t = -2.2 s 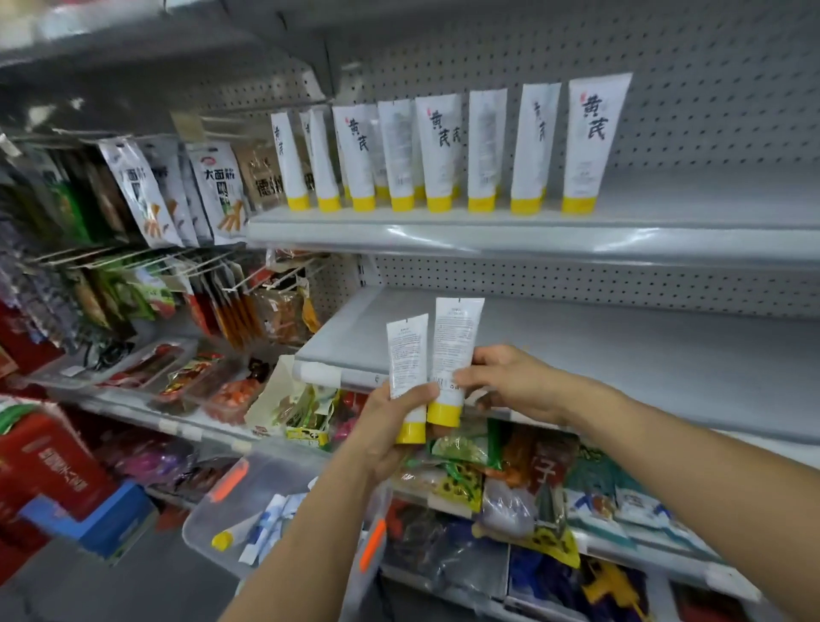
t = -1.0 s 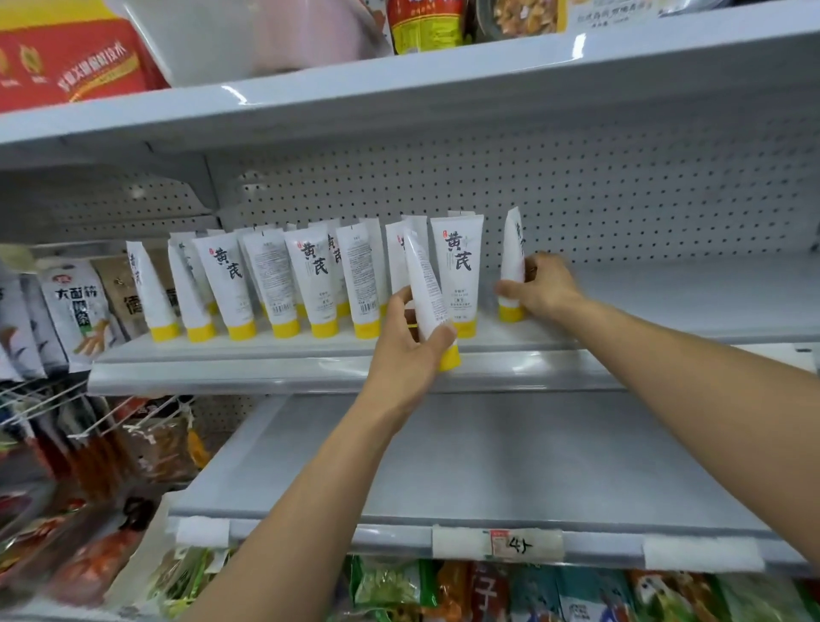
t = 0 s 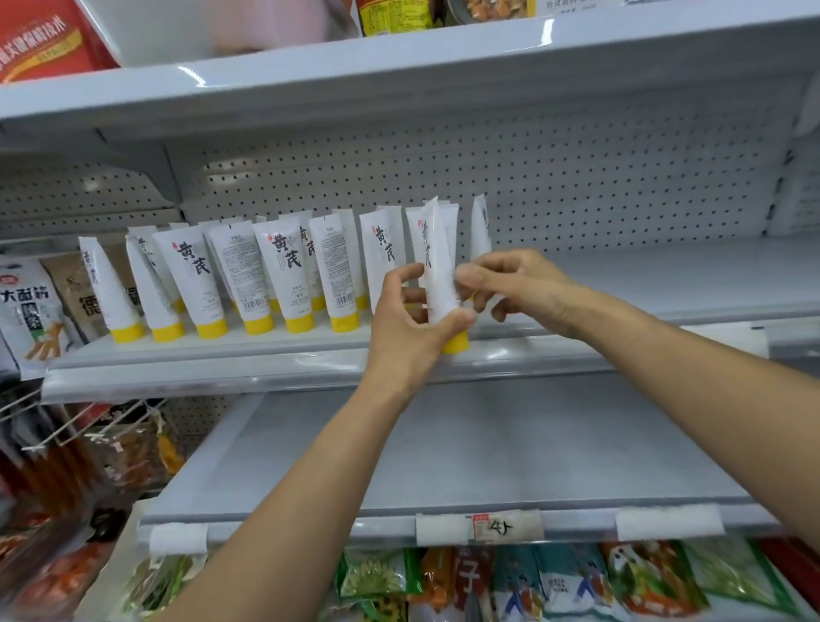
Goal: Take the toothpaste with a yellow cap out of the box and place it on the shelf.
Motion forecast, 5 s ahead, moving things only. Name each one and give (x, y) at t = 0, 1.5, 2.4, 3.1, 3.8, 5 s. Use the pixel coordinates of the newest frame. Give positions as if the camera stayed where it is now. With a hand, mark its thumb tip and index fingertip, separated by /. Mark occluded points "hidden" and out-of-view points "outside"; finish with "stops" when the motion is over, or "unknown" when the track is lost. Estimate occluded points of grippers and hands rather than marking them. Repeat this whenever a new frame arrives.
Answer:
white tube with yellow cap: (442, 273) (486, 260) stops
white tube with yellow cap: outside outside outside outside outside (479, 355)
white tube with yellow cap: hidden hidden outside outside outside (623, 274)
left hand: (476, 309)/(427, 265) (430, 379)/(416, 358) outside outside outside (500, 391)/(471, 361)
right hand: (453, 274)/(457, 295) (501, 322)/(505, 299) outside outside outside (579, 273)/(581, 284)

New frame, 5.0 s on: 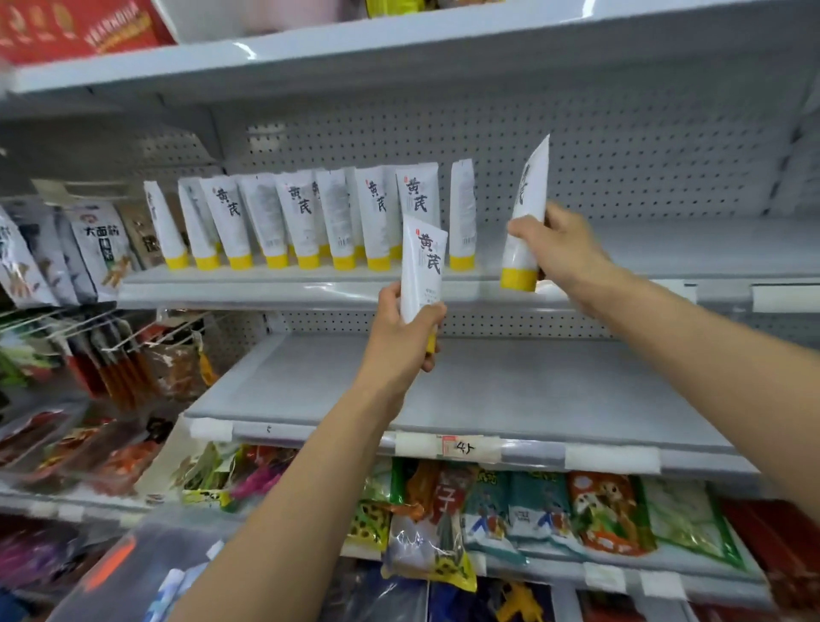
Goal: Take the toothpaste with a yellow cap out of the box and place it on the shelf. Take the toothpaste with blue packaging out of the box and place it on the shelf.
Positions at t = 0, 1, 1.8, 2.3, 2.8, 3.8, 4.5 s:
white tube with yellow cap: (422, 276) (421, 230) (477, 218) (512, 211) (504, 213) hidden hidden
white tube with yellow cap: (527, 215) (506, 205) (500, 193) (500, 193) hidden hidden hidden
left hand: (438, 305)/(423, 285) (423, 270)/(418, 237) (480, 263)/(465, 232) (461, 283)/(453, 262) (457, 282)/(449, 264) (174, 491)/(170, 480) (211, 612)/outside
right hand: (509, 219)/(511, 228) (500, 219)/(512, 204) (469, 244)/(478, 239) (499, 232)/(518, 219) (495, 232)/(513, 219) (247, 460)/(249, 449) (232, 608)/(254, 590)

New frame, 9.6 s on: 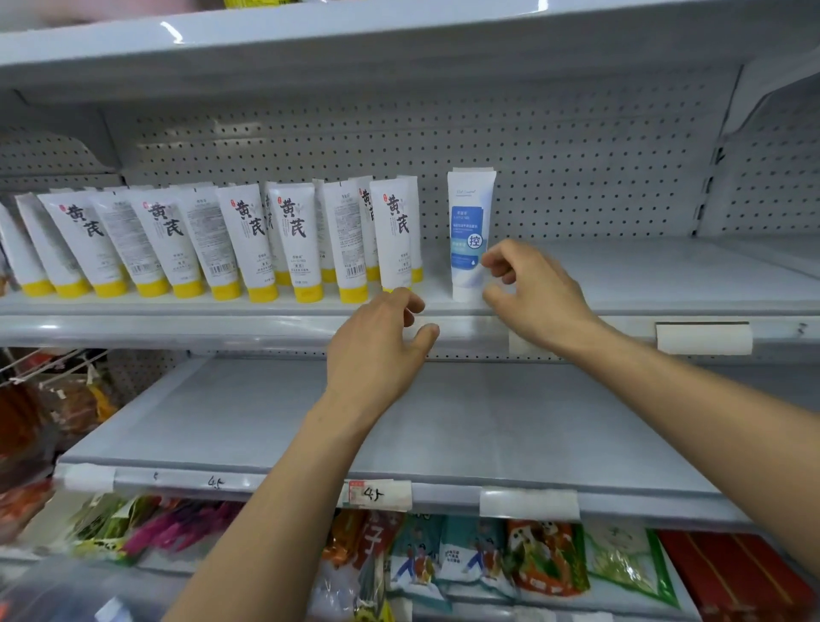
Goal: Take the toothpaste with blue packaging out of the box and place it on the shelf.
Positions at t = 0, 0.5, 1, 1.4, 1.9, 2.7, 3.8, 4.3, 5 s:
blue and white tube: outside outside outside outside outside (163, 598) (556, 222) (535, 223) (534, 217)
blue and white tube: outside outside outside outside outside (126, 617) (455, 320) (447, 283) (460, 278)
left hand: (434, 321)/(420, 303) (264, 463)/(254, 444) outside outside outside (168, 583)/(174, 595) (481, 324)/(456, 297) (473, 284)/(451, 259) (482, 278)/(460, 255)
right hand: (489, 284)/(484, 261) (275, 446)/(267, 411) (68, 602)/(73, 597) outside/(131, 612) outside outside/(173, 598) (536, 265)/(558, 251) (515, 262)/(526, 248) (517, 256)/(523, 237)

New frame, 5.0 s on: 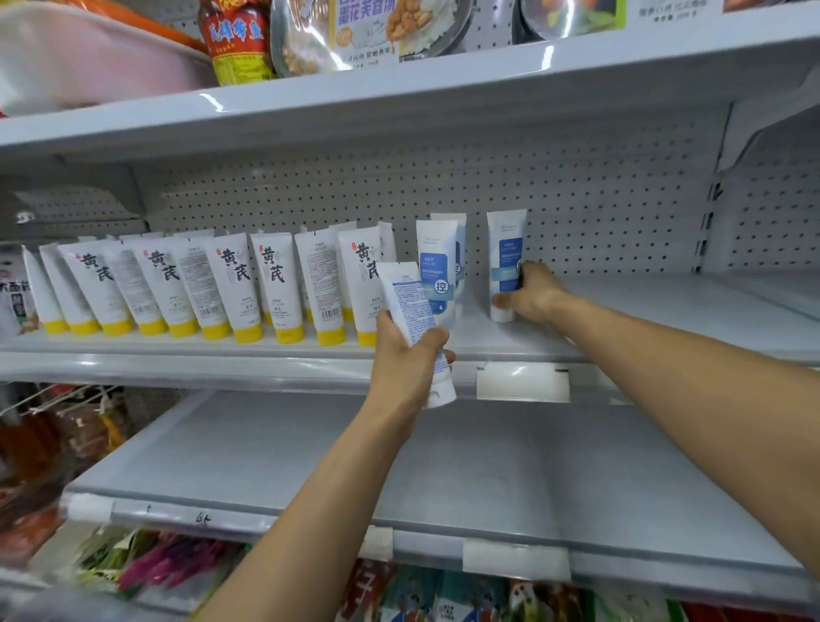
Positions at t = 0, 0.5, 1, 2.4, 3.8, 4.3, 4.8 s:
blue and white tube: (415, 328) (424, 313) (474, 278) (499, 274) stops
left hand: (442, 327)/(421, 304) (433, 301)/(427, 287) (461, 326)/(453, 303) (401, 448)/(393, 436) outside outside outside
right hand: (492, 300)/(501, 281) (455, 371)/(455, 346) (466, 334)/(475, 322) (430, 417)/(416, 381) outside outside outside

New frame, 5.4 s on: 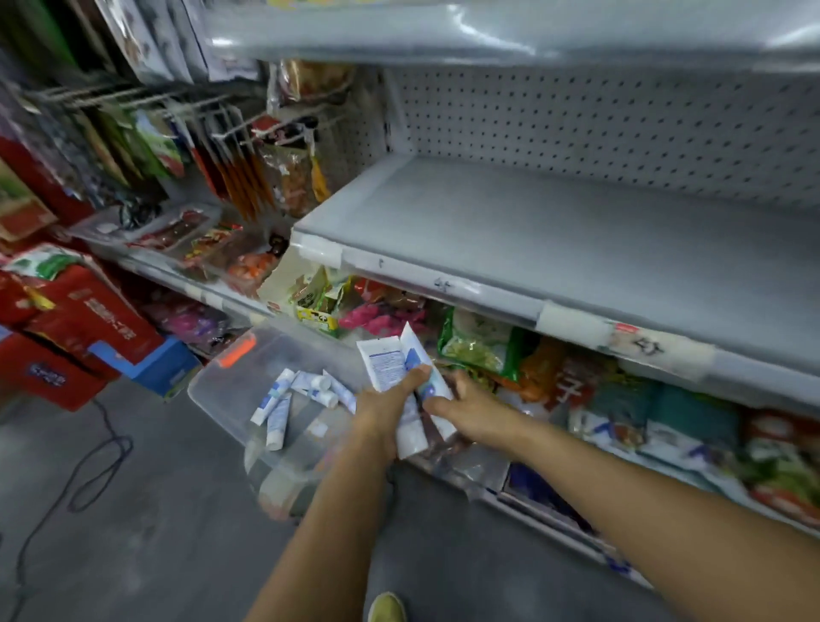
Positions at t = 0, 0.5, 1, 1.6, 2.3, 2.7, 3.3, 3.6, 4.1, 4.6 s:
blue and white tube: (392, 391) outside hidden hidden hidden hidden hidden hidden hidden hidden
left hand: (437, 370)/(422, 378) outside unknown
right hand: (420, 402)/(427, 387) outside unknown

